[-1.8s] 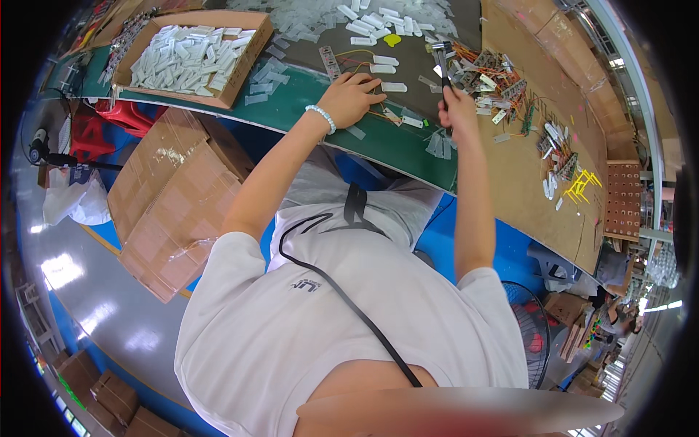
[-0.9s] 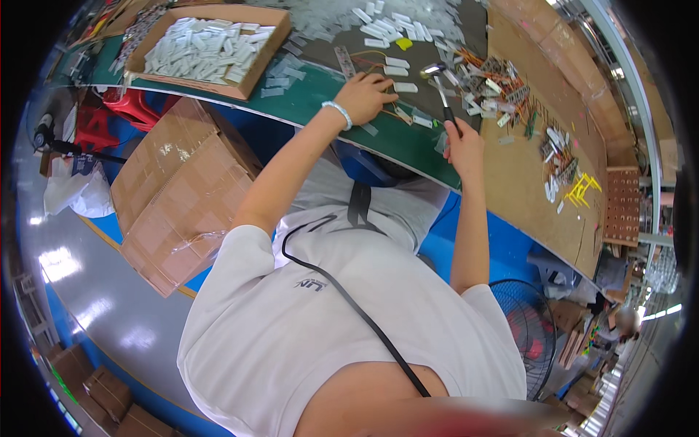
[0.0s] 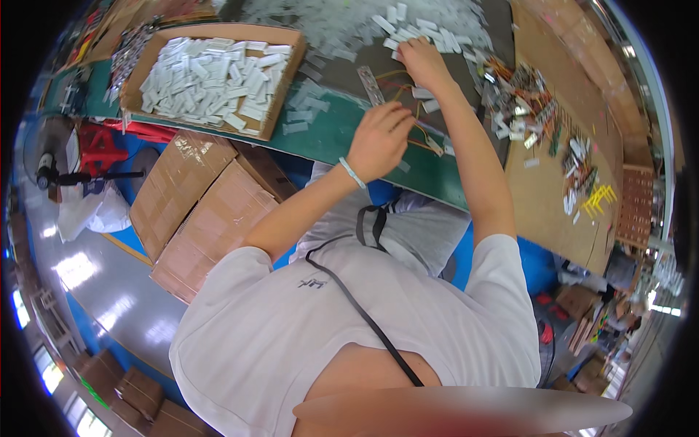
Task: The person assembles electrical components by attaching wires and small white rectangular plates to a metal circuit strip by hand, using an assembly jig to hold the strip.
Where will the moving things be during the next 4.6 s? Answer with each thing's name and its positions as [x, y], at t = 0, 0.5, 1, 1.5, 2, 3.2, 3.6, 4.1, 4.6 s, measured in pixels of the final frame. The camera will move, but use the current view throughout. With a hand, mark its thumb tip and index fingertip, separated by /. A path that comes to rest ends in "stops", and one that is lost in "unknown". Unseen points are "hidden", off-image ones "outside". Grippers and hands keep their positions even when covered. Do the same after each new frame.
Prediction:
white rectangular plate: [400, 52] [409, 43] [494, 120] [466, 127] [466, 128] [449, 121] [445, 122] [439, 118] [438, 119]
left hand: [406, 138]/[416, 123] [414, 142]/[422, 133] [413, 133]/[415, 127] [426, 124]/[426, 120] [425, 118]/[426, 114] [423, 117]/[422, 108] [424, 114]/[424, 106] stops
right hand: [400, 61]/[403, 55] [406, 48]/[405, 42] [485, 106]/[481, 90] [460, 121]/[457, 112] [463, 124]/[456, 119] [439, 119]/[434, 112] [436, 117]/[432, 114] [431, 114]/[431, 108] [429, 116]/[431, 110]

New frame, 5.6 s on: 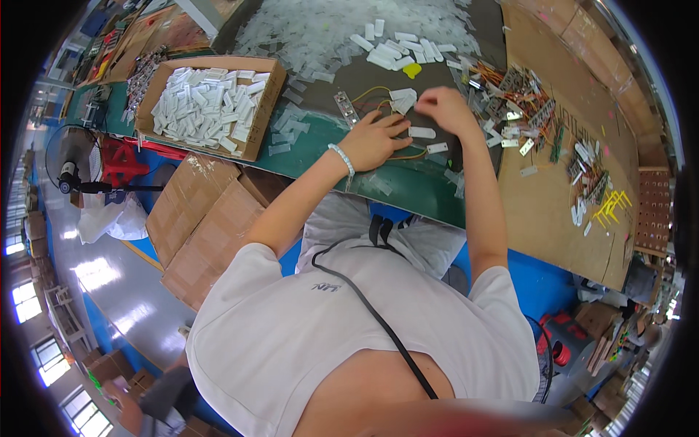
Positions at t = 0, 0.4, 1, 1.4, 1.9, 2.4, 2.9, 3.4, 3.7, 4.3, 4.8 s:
small black-handled hammer: [467, 93] [467, 93] [467, 93] [467, 93] [467, 93] [467, 93] [467, 93] [467, 93] [467, 93] [475, 130] [439, 168]
translucent plastic cover: hidden [344, 60] [430, 115] [421, 132] [418, 131] [420, 130] stops
right hand: [418, 107]/[419, 103] [351, 59]/[359, 54] [435, 112]/[433, 106] [429, 135]/[427, 126] [425, 134]/[423, 126] [429, 136]/[424, 127] [434, 137]/[421, 128] [430, 133]/[423, 126] [430, 134]/[425, 123] [471, 121]/[474, 117] [453, 177]/[457, 168]

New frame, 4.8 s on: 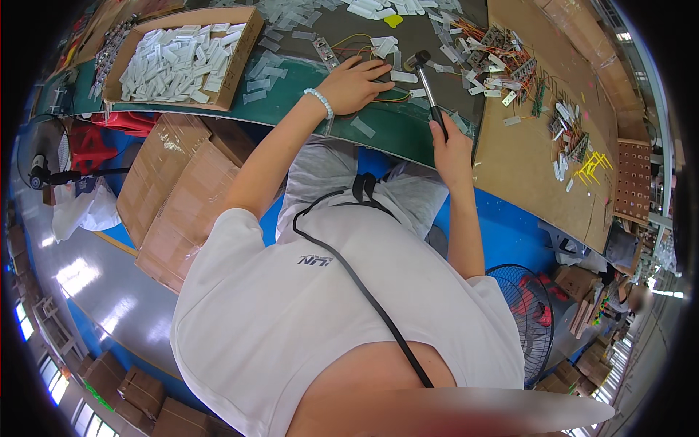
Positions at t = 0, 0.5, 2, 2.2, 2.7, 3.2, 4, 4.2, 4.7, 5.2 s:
small black-handled hammer: [430, 97] [431, 104] hidden hidden hidden hidden [458, 88] stops
white rectangular plate: hidden hidden [378, 4] outside outside [438, 69] [404, 87] [401, 92] [395, 100] [390, 105]
left hand: [376, 95]/[391, 85] [375, 93]/[389, 83] [407, 101]/[406, 93] [416, 103]/[415, 94] [411, 105]/[414, 97] [398, 67]/[401, 64] [396, 88]/[395, 86] [396, 92]/[395, 89] [385, 99]/[390, 95] [389, 100]/[387, 96]
right hand: [436, 120]/[439, 113] [435, 126]/[439, 121] [369, 6]/outside outside outside [437, 65]/[440, 51] [407, 84]/[404, 79] [404, 90]/[403, 86] [401, 97]/[400, 95] [395, 106]/[400, 102]

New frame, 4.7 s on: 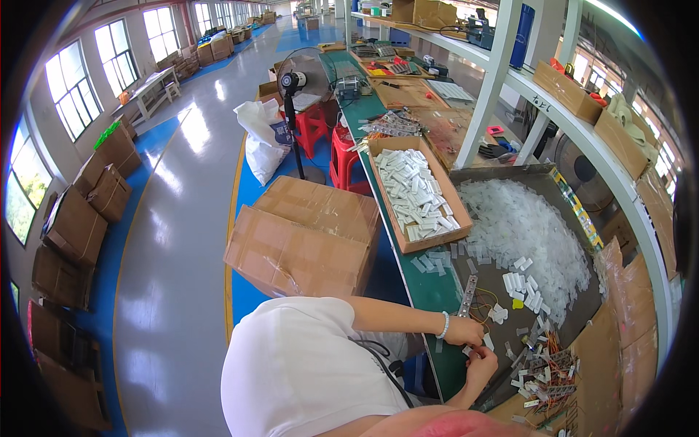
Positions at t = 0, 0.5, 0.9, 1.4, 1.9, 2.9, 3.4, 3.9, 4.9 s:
left hand: [465, 345]/[470, 345] [467, 347]/[468, 344] [457, 342]/[463, 343] [450, 347]/[459, 346] [444, 345]/[452, 347] stops
right hand: [474, 352]/[475, 351] [466, 353]/[470, 354] [462, 343]/[469, 349] [460, 351]/[465, 357] [476, 356]/[479, 357] [464, 361]/[467, 358] [460, 360]/[465, 357] [459, 356]/[466, 353] [462, 354]/[467, 351]

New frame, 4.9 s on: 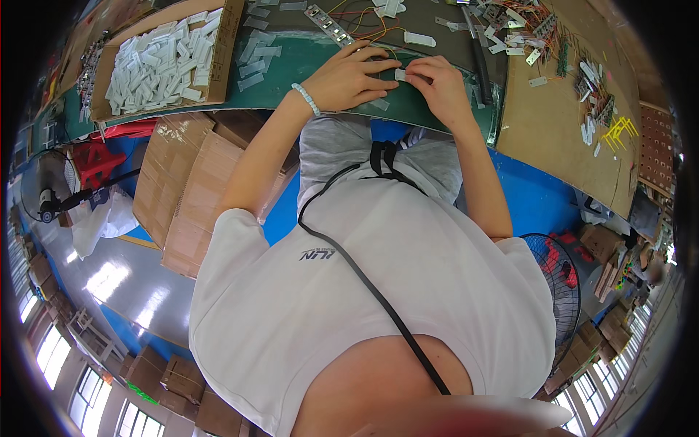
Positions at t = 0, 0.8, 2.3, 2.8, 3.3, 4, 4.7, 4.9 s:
small black-handled hammer: [477, 48] [475, 48] [466, 31] [461, 34] stops
wired circuit strip with white plates: hidden [330, 28] [349, 35] outside [618, 64] [633, 100] outside outside
right hand: [409, 77]/[409, 69] [479, 60]/[490, 53] [454, 42]/[462, 39] [365, 2]/outside [622, 47]/[623, 40] [637, 92]/[636, 86] outside outside

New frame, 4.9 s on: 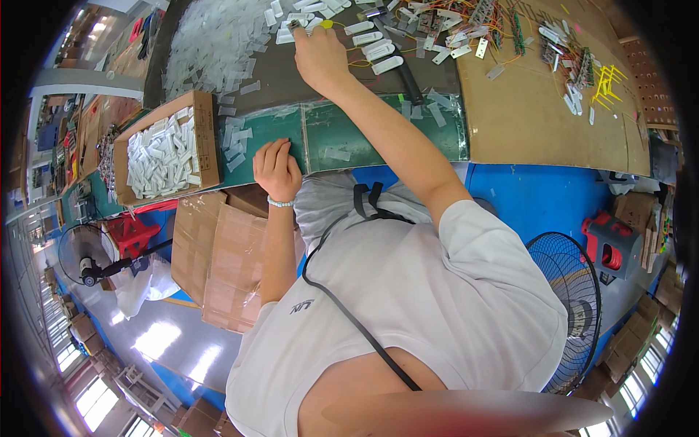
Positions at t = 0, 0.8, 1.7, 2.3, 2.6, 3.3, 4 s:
wired circuit strip with white plates: [304, 38] [298, 36] [434, 24] [592, 17] [572, 43] hidden hidden
green circuit strip with wires: hidden hidden hidden hidden hidden outside [278, 114]
right hand: [301, 49]/[303, 34] [296, 40]/[299, 27] [429, 7]/[424, 2] [603, 15]/[597, 9] outside/[516, 7] outside [301, 31]/[304, 22]

